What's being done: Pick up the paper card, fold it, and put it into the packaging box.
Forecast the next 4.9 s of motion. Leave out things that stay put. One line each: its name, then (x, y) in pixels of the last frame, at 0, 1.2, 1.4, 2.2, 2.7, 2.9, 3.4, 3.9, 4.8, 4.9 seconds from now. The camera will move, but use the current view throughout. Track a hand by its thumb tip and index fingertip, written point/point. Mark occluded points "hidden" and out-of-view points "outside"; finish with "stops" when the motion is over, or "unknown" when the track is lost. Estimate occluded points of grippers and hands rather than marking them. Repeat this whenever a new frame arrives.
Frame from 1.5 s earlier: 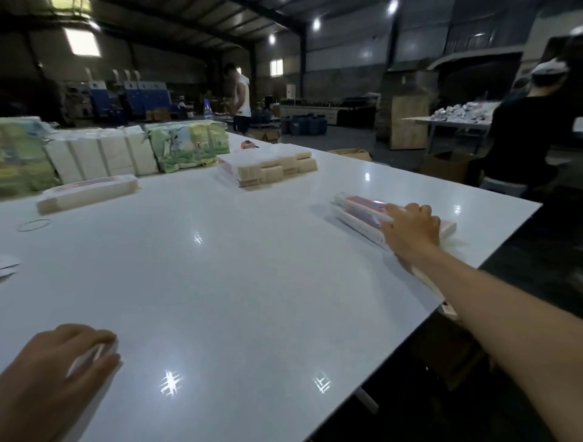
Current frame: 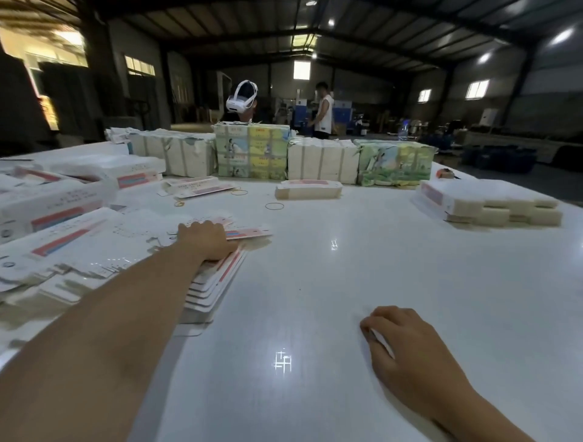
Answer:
white and pink packaging box: (223, 234) (340, 341) (348, 333) (328, 319) (325, 331) (330, 336) (326, 331) (320, 345) (326, 346) (328, 346)
left hand: (235, 244)/(216, 232) (377, 349)/(352, 283) (392, 349)/(359, 275) (379, 329)/(352, 279) (383, 338)/(348, 283) (389, 344)/(353, 285) (381, 333)/(347, 271) (389, 346)/(354, 283) (380, 354)/(344, 302) (377, 355)/(343, 303)
right hand: (366, 332)/(352, 321) (402, 324)/(384, 312) (409, 314)/(391, 298) (417, 299)/(410, 295) (407, 315)/(385, 303) (412, 312)/(395, 308) (395, 302)/(420, 258) (392, 314)/(379, 305) (406, 304)/(388, 301) (410, 316)/(386, 313)

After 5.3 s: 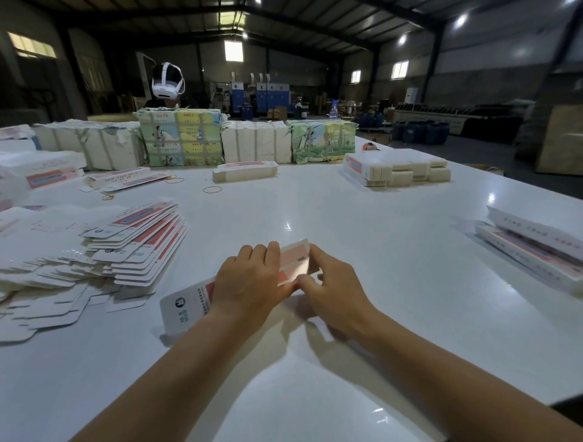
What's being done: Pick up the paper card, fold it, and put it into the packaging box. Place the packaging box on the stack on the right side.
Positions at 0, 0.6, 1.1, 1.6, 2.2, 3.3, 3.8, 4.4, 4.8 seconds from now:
white and pink packaging box: (241, 285) (257, 285) (579, 190) (515, 227) stops
white and pink packaging box: hidden hidden hidden hidden hidden (257, 233) (261, 267) (252, 269) (240, 274)
left hand: (296, 282)/(264, 256) (300, 296)/(275, 263) (278, 293)/(285, 287) (283, 288)/(286, 288) (206, 222)/(215, 221) (228, 251)/(248, 233) (301, 275)/(273, 227) (300, 279)/(274, 243) (291, 267)/(260, 241)
right hand: (301, 274)/(292, 262) (303, 290)/(284, 253) outside (456, 177)/(445, 165) (287, 271)/(280, 273) (329, 220)/(303, 242) (305, 240)/(292, 247) (301, 254)/(291, 258) (314, 252)/(305, 241)

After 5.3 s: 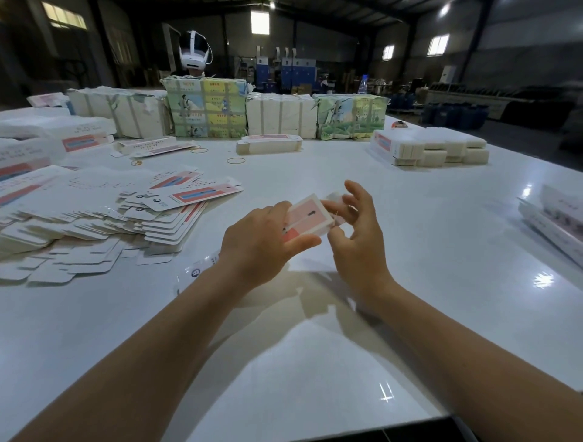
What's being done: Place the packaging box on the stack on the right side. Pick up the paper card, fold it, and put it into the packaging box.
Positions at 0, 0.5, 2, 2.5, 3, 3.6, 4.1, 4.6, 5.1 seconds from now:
white and pink packaging box: (264, 240) (260, 240) (248, 233) (246, 241) (251, 244) (234, 247) outside (556, 200) (556, 200)
left hand: (317, 233)/(292, 209) (309, 232)/(283, 206) (295, 242)/(276, 202) (295, 250)/(275, 212) (303, 246)/(277, 213) (305, 257)/(273, 221) unknown
right hand: (327, 225)/(340, 184) (326, 217)/(354, 178) (322, 216)/(299, 219) (311, 224)/(307, 233) (321, 212)/(309, 203) (298, 256)/(286, 205) outside (547, 174)/(553, 153) (308, 243)/(305, 248)

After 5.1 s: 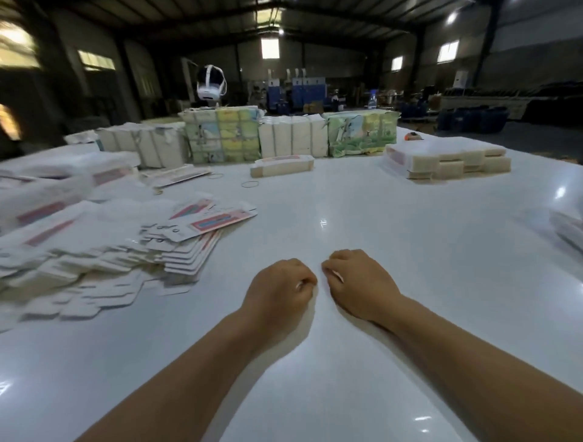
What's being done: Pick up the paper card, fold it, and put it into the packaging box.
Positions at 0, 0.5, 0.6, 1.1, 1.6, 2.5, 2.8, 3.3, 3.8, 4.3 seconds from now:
white and pink packaging box: (210, 222) (209, 221) (214, 219) (304, 239) (304, 262) (283, 268) (268, 264) (274, 276) (272, 275) (268, 281)
left hand: (306, 278)/(314, 282) (220, 225)/(205, 217) (213, 225)/(210, 222) (289, 253)/(311, 216) (307, 274)/(322, 235) (338, 285)/(297, 253) (319, 262)/(285, 234) (334, 273)/(303, 240) (332, 268)/(297, 237) (335, 272)/(300, 250)
right hand: (329, 269)/(327, 274) (328, 266)/(319, 264) (327, 267)/(320, 265) (328, 270)/(324, 271) (350, 248)/(343, 244) (339, 268)/(325, 265) (357, 244)/(352, 237) (345, 262)/(330, 234) (335, 249)/(355, 202) (333, 251)/(324, 246)

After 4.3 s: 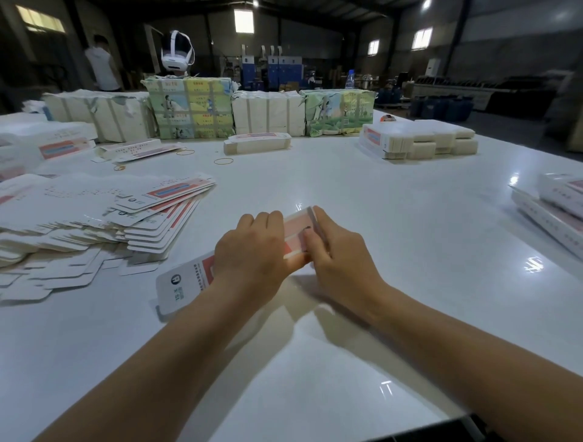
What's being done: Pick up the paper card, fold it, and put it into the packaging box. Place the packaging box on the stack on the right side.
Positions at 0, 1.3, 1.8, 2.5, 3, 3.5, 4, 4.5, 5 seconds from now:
white and pink packaging box: (241, 257) (243, 255) (246, 261) (229, 254) (418, 152) outside outside stops
white and pink packaging box: (167, 192) (167, 192) (167, 192) (167, 192) (167, 192) (167, 192) (167, 192) (167, 192) (184, 193)
left hand: (311, 245)/(275, 224) (311, 250)/(271, 220) (319, 232)/(279, 229) (291, 269)/(266, 227) (287, 250)/(280, 232) (290, 262)/(294, 256) (291, 256)/(292, 257) (184, 181)/(185, 182) (173, 195)/(177, 199)
right hand: (309, 224)/(300, 220) (320, 217)/(313, 236) (320, 216)/(313, 195) (294, 252)/(291, 197) (389, 177)/(383, 155) outside (323, 216)/(315, 214) (307, 234)/(299, 233) (307, 237)/(299, 234)

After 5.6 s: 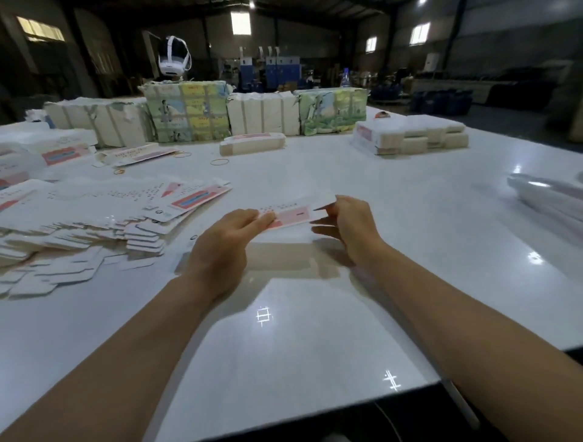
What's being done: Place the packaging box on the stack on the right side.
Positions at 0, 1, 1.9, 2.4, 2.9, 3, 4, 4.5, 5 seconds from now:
white and pink packaging box: (260, 223) (258, 237) (245, 236) (243, 233) (234, 250) (231, 250) (235, 246) (235, 255) (223, 247)
left hand: (242, 233)/(268, 212) (302, 250)/(275, 203) (296, 227)/(270, 204) (292, 224)/(263, 199) (294, 234)/(266, 213) (295, 237)/(262, 214) (294, 247)/(260, 213) (304, 242)/(266, 227) (288, 239)/(255, 211)
right hand: (330, 208)/(314, 212) (302, 225)/(293, 220) (307, 213)/(300, 199) (298, 212)/(311, 164) (291, 218)/(289, 223) (294, 204)/(287, 221) (304, 208)/(299, 228) (301, 206)/(300, 226) (284, 228)/(280, 195)

